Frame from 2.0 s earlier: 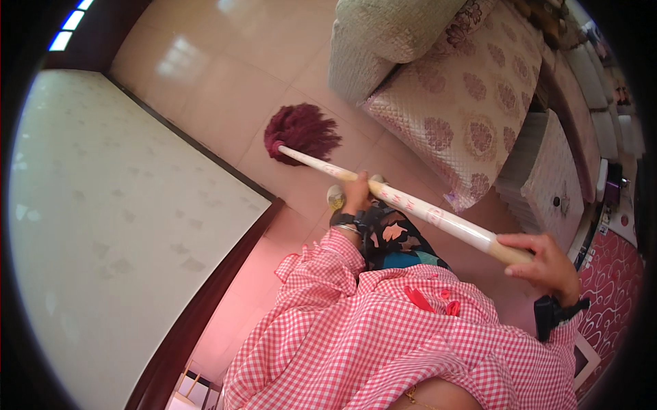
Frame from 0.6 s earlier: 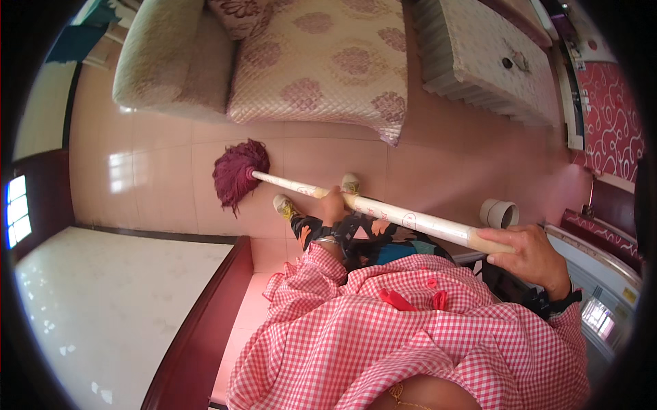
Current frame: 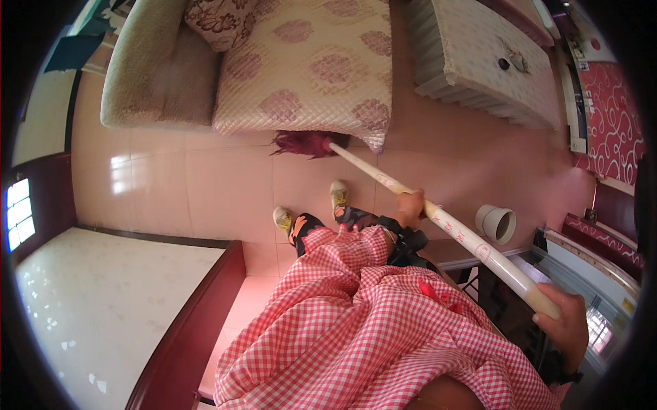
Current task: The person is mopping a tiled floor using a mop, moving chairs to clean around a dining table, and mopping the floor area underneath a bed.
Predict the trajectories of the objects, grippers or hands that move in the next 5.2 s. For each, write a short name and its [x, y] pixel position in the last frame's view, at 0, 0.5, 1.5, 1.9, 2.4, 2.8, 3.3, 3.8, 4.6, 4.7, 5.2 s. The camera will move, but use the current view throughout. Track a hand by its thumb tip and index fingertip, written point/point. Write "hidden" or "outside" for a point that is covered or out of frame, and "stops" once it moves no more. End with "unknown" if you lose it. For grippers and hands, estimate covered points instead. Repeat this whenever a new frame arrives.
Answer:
mop with maroon head and pale handle: [398, 188] [356, 190] [240, 317] [249, 329] [245, 342] [231, 357] [213, 361] [185, 354] [162, 349] [161, 350] [187, 361]
left hand: [419, 186]/[418, 192] [389, 170]/[392, 176] [255, 273]/[260, 269] [253, 289]/[260, 286] [245, 297]/[250, 297] [234, 326]/[240, 325] [215, 334]/[221, 333] [188, 336]/[193, 335] [168, 337]/[169, 337] [168, 338]/[169, 338] [196, 351]/[200, 350]
right hand: [540, 317]/[546, 283] [562, 306]/[567, 258] [231, 348]/[218, 319] [236, 331]/[231, 314] [227, 356]/[222, 339] [237, 391]/[230, 378] [214, 394]/[207, 381] [181, 384]/[177, 372] [164, 375]/[161, 365] [165, 374]/[163, 364] [205, 399]/[203, 389]

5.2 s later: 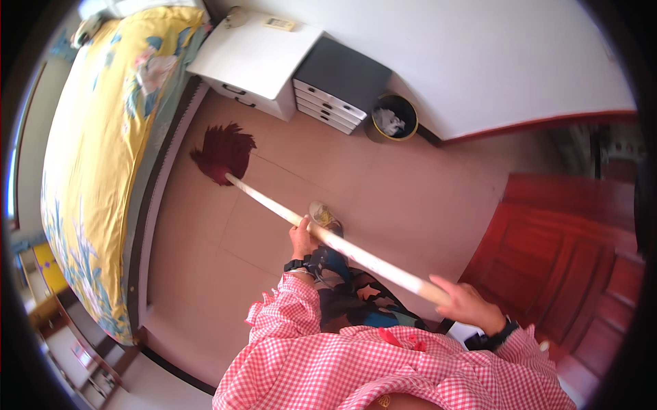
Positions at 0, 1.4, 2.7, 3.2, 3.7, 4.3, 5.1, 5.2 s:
mop with maroon head and pale handle: [300, 221] [346, 261] [240, 199] [244, 200] [241, 156] [220, 140] [230, 166] [234, 170]
left hand: [311, 214]/[313, 217] [357, 268]/[355, 271] [234, 187]/[234, 189] [236, 187]/[235, 189] [229, 139]/[227, 141] [218, 132]/[213, 133] [206, 153]/[209, 154] [207, 152]/[210, 153]
right hand: [440, 309]/[434, 279] [430, 385]/[434, 375] [320, 250]/[318, 243] [318, 249]/[319, 245] [296, 214]/[297, 209] [269, 199]/[270, 193] [322, 210]/[322, 204] [335, 216]/[335, 211]

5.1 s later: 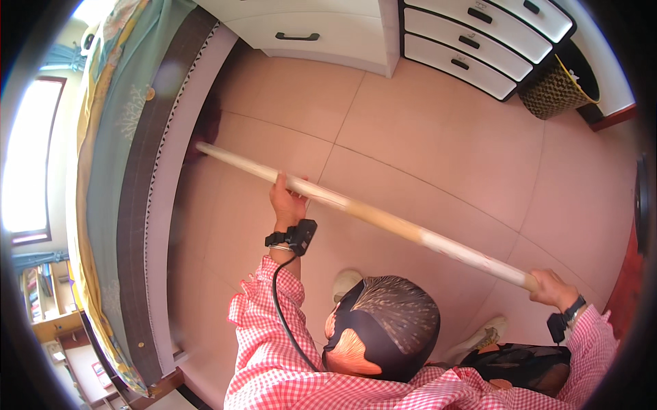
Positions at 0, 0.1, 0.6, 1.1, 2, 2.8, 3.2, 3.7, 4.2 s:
mop with maroon head and pale handle: [344, 203] [354, 213] [369, 242] [299, 217] [255, 228] [327, 250] [376, 259] [343, 264] [247, 283]
left hand: [284, 173]/[292, 175] [287, 172]/[294, 174] [300, 222]/[305, 221] [224, 193]/[230, 199] [241, 214]/[244, 218] [270, 257]/[281, 253] [300, 250]/[313, 250] [255, 277]/[263, 275] [232, 277]/[233, 279]
right hand: [533, 295]/[532, 283] [547, 302]/[547, 292] [589, 258]/[587, 250] [509, 248]/[507, 234] [417, 236]/[409, 224] [533, 209]/[529, 205] [617, 228]/[614, 214] [584, 167]/[579, 150] [408, 233]/[401, 215]

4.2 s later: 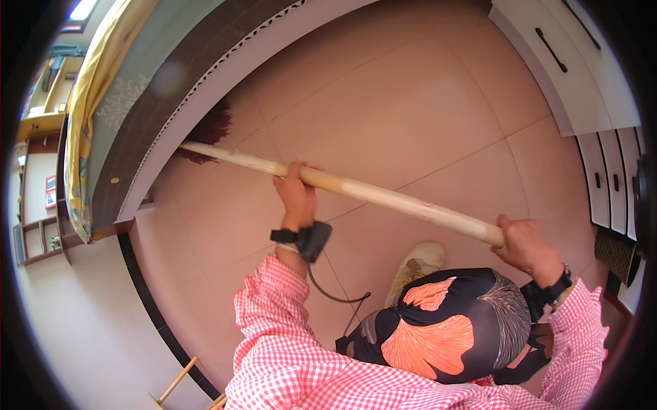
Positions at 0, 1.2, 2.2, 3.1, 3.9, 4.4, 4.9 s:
mop with maroon head and pale handle: [318, 178] [244, 189] [362, 239] [478, 254] [574, 291] [314, 389] outside
left hand: [291, 158]/[289, 160] [243, 178]/[242, 184] [246, 201]/[255, 201] [442, 178]/[434, 181] [588, 281]/[581, 284] [319, 225]/[325, 228] [250, 292]/[263, 295]
right hand: [498, 246]/[506, 229] [394, 222]/[363, 195] [560, 289]/[551, 263] [575, 377]/[569, 385] unknown

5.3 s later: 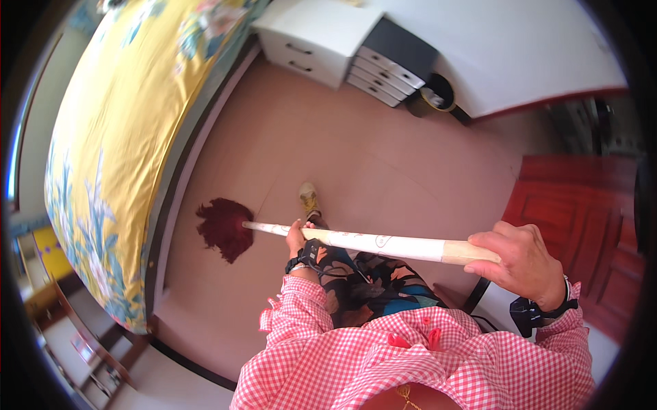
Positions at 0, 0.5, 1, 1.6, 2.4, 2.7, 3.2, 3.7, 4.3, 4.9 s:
mop with maroon head and pale handle: [318, 236] [456, 217] [532, 185] [567, 194] [448, 276] [418, 308] [339, 347] [228, 354] [226, 361] [227, 394]
left hand: [298, 216]/[300, 220] [417, 208]/[413, 211] [499, 189]/[497, 191] [546, 188]/[544, 188] [424, 255]/[424, 256] [405, 271]/[404, 270] [336, 304]/[338, 302] [239, 325]/[243, 322] [231, 329]/[237, 327] [234, 366]/[238, 363]
right hand: [473, 268]/[478, 242] [568, 273]/[571, 265] [596, 240]/[600, 233] [603, 284]/[605, 280] [540, 310]/[541, 293] [530, 336]/[531, 321] [471, 380]/[462, 373] [306, 370]/[280, 362] outside outside

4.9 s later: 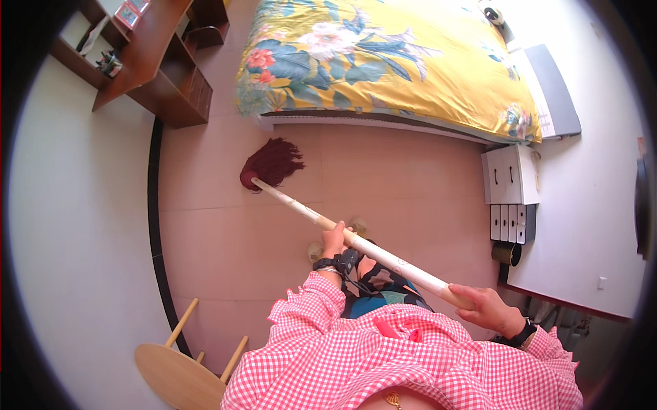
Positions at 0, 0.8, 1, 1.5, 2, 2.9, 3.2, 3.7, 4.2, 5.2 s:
mop with maroon head and pale handle: [326, 224] [248, 141] [240, 123] [222, 72] [234, 34] outside outside outside outside outside
left hand: [344, 218]/[342, 221] [280, 157]/[269, 163] [271, 145]/[263, 149] [247, 97]/[241, 101] [257, 60]/[252, 66] [268, 6]/[265, 11] outside outside outside outside
right hand: [460, 310]/[453, 285] [344, 221]/[348, 194] [303, 194]/[315, 168] [188, 110]/[215, 97] [207, 33]/[229, 27] outside outside outside outside outside

